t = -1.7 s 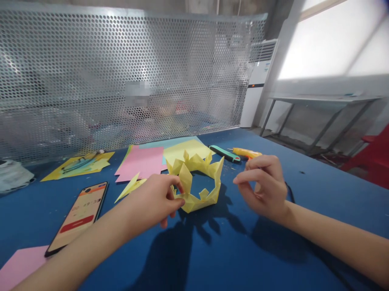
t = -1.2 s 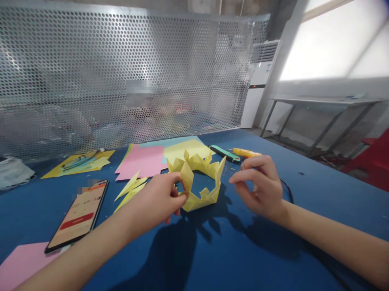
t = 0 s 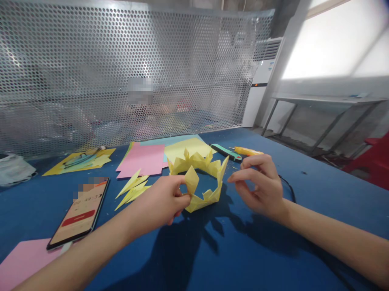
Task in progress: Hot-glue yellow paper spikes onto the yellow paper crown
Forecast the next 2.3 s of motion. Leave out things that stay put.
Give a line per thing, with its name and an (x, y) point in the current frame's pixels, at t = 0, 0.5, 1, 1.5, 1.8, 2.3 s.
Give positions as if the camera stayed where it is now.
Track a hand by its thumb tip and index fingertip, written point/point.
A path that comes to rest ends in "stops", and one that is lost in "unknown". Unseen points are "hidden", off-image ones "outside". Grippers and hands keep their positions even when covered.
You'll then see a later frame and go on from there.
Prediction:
left hand: (191, 198)/(192, 201) (193, 201)/(192, 202) (193, 201)/(196, 197) (141, 156)/(133, 159) (139, 169)/(133, 170) (145, 187)/(143, 182)
right hand: (237, 174)/(231, 181) (237, 174)/(231, 180) (237, 175)/(232, 180) (214, 200)/(204, 190) (207, 206)/(203, 197) (207, 210)/(196, 192)

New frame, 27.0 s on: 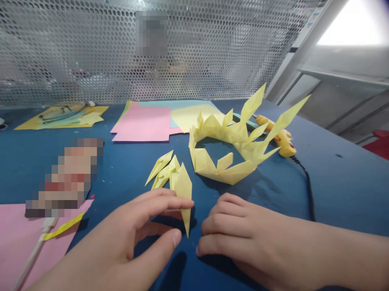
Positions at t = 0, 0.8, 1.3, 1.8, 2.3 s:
right hand: (227, 254)/(196, 257) (232, 254)/(190, 244) (238, 256)/(201, 267) (227, 262)/(198, 259) (235, 259)/(216, 270)

